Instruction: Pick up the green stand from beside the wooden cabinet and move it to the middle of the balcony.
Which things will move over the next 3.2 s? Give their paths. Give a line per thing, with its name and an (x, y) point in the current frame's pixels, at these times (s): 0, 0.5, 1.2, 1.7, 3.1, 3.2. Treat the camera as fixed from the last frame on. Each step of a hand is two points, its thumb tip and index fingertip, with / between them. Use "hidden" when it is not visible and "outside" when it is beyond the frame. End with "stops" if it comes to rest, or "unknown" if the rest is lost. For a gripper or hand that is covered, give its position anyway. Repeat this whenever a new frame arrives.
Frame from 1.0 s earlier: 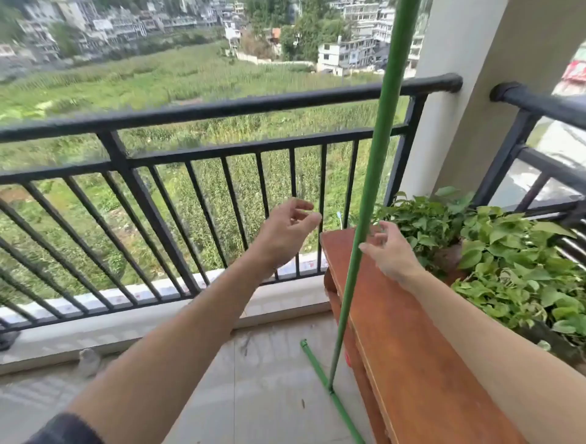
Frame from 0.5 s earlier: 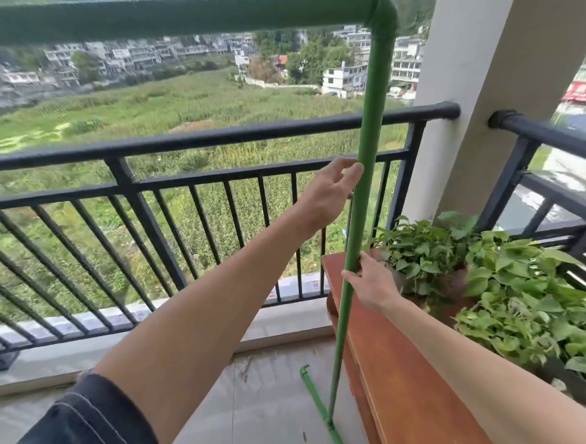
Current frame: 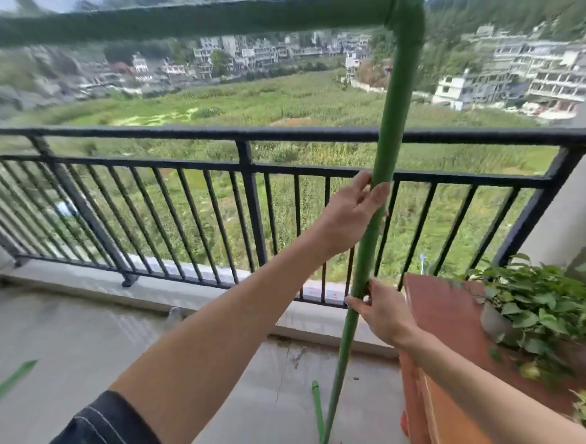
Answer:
green pipe stand: (377, 211) (206, 182) outside outside (68, 127) (71, 124)
left hand: (388, 187)/(390, 191) (214, 200)/(221, 202) outside outside (75, 131)/(73, 133) (78, 129)/(76, 131)
right hand: (345, 297)/(352, 293) (222, 317)/(232, 310) outside/(15, 372) outside (97, 201)/(103, 198) (99, 198)/(105, 195)

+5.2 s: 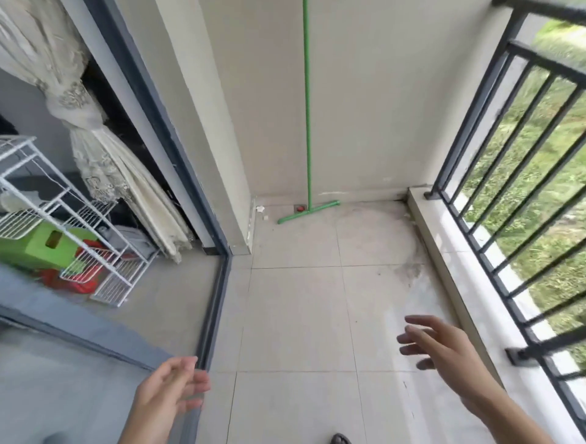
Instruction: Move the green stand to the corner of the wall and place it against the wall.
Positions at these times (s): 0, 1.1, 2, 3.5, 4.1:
green pipe stand: (308, 114) (308, 114) (308, 114) (473, 54) (481, 45)
left hand: (192, 366)/(198, 367) (237, 130)/(239, 133) (295, 30)/(298, 29) (427, 4)/(426, 7) (420, 7)/(418, 13)
right hand: (409, 329)/(402, 323) (326, 133)/(326, 134) (303, 74)/(310, 74) (405, 61)/(410, 62) (402, 63)/(406, 65)

